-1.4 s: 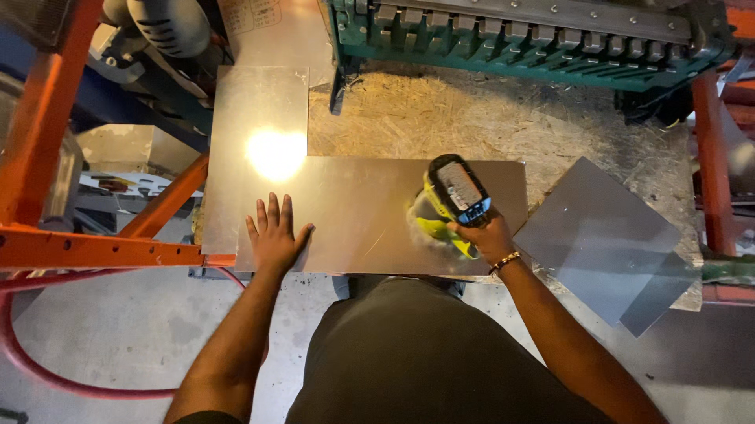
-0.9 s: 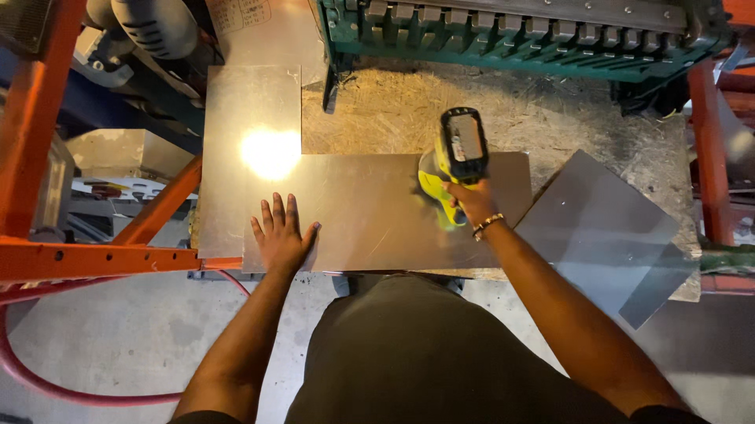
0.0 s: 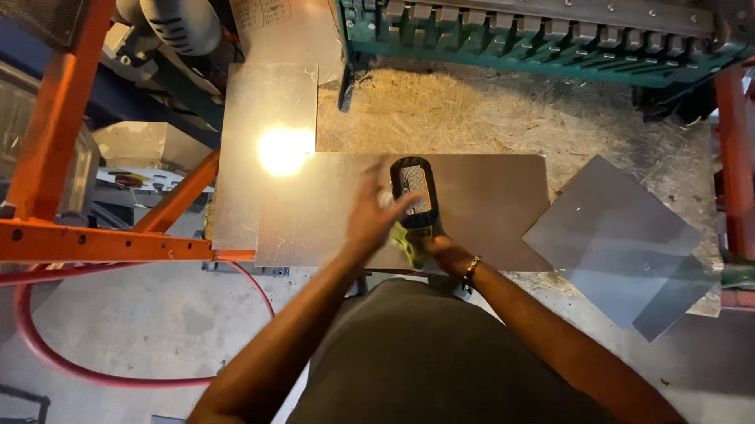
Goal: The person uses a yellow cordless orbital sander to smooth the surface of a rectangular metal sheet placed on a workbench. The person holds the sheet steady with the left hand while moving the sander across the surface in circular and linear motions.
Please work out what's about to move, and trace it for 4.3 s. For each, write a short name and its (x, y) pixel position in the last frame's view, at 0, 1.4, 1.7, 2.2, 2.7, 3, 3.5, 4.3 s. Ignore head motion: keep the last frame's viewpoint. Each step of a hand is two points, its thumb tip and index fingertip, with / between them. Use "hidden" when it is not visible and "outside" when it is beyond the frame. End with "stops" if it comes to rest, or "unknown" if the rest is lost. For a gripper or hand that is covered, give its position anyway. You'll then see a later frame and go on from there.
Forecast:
yellow cordless orbital sander: (414, 210) (331, 183) (369, 187) (362, 220) (319, 209) (326, 189) (377, 195) (323, 230)
long rectangular metal sheet: (399, 212) (414, 207) stops
left hand: (419, 194)/(382, 156) (343, 159)/(328, 121) (380, 173)/(377, 127) (375, 214)/(370, 172) (325, 191)/(312, 154) (336, 172)/(322, 131) (389, 184)/(388, 141) (332, 209)/(318, 175)
right hand: (403, 238)/(418, 237) (453, 246)/(471, 212) stops

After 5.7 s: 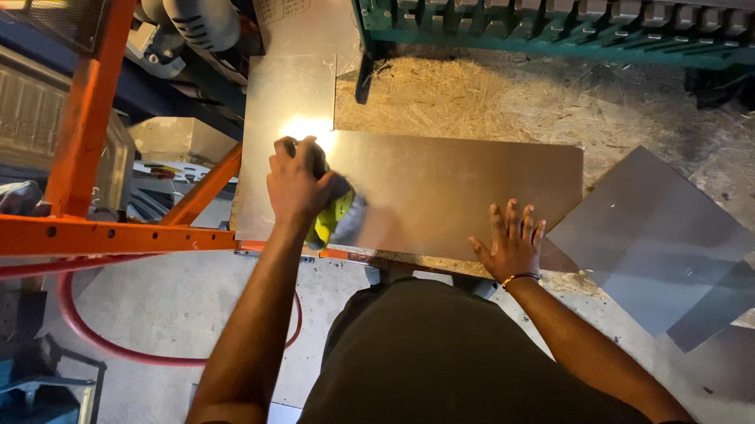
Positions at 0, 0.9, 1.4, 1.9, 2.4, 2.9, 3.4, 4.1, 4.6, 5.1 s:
yellow cordless orbital sander: (327, 198) (314, 145) (300, 194) (304, 239) (309, 206) (309, 200) (369, 214) (399, 213) (339, 178) (343, 137)
left hand: (330, 176)/(313, 141) (316, 115)/(302, 81) (307, 171)/(285, 138) (306, 231)/(293, 191) (308, 189)/(290, 158) (326, 227)/(280, 210) (370, 249)/(363, 231) (387, 247)/(387, 221) (337, 212)/(331, 194) (342, 172)/(336, 153)

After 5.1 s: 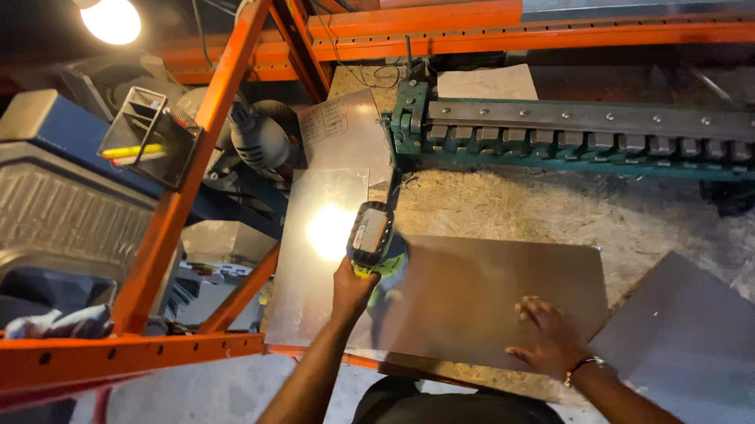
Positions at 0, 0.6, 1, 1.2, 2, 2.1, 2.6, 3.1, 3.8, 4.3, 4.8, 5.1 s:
yellow cordless orbital sander: (376, 243) (478, 279) (457, 315) (418, 300) (332, 315) (333, 310) (403, 313) (475, 315) (476, 317) (486, 317) (482, 307) (469, 299)
left hand: (375, 276)/(369, 256) (477, 310)/(463, 288) (457, 351)/(445, 322) (432, 337)/(413, 321) (348, 333)/(340, 333) (351, 334)/(344, 334) (422, 347)/(403, 337) (477, 351)/(460, 333) (483, 354)/(466, 337) (488, 357)/(473, 334) (482, 344)/(466, 324) (473, 334)/(458, 317)
right hand: (505, 347)/(517, 303) (512, 337)/(514, 294) (506, 356)/(514, 291) (506, 358)/(512, 293) (503, 345)/(507, 295) stops

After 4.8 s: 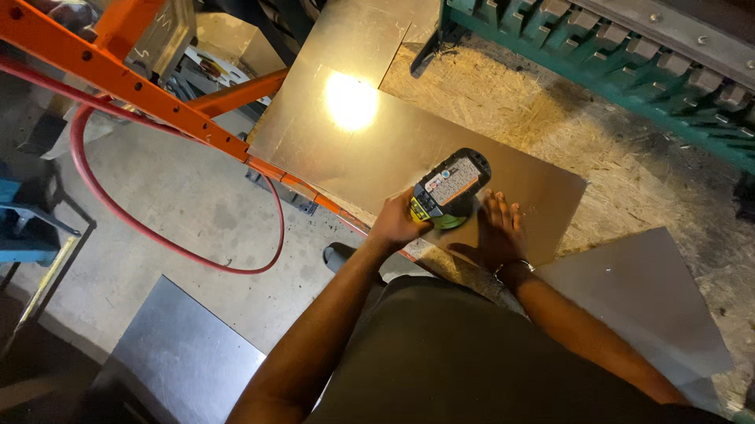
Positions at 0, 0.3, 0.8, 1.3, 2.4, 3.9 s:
yellow cordless orbital sander: (449, 192) (442, 181) (433, 158) (414, 138) (378, 117) (457, 205)
left hand: (433, 222)/(428, 201) (430, 212)/(424, 193) (426, 192)/(418, 173) (413, 166)/(402, 151) (380, 145)/(372, 135) (443, 234)/(438, 212)

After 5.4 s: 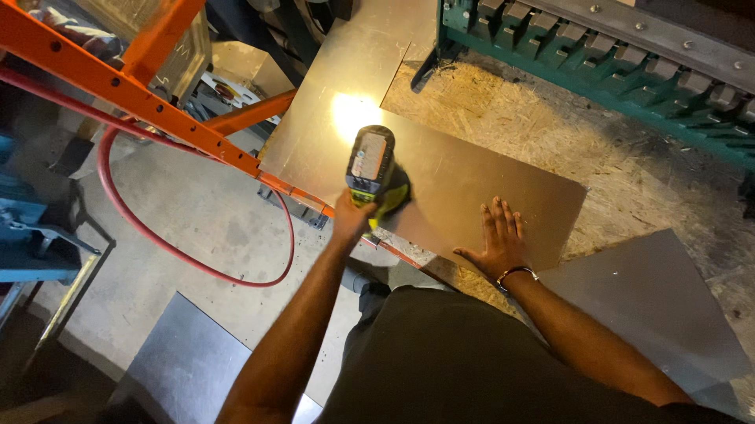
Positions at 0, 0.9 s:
yellow cordless orbital sander: (375, 174) (454, 206)
left hand: (380, 208)/(373, 202) (445, 230)/(435, 244)

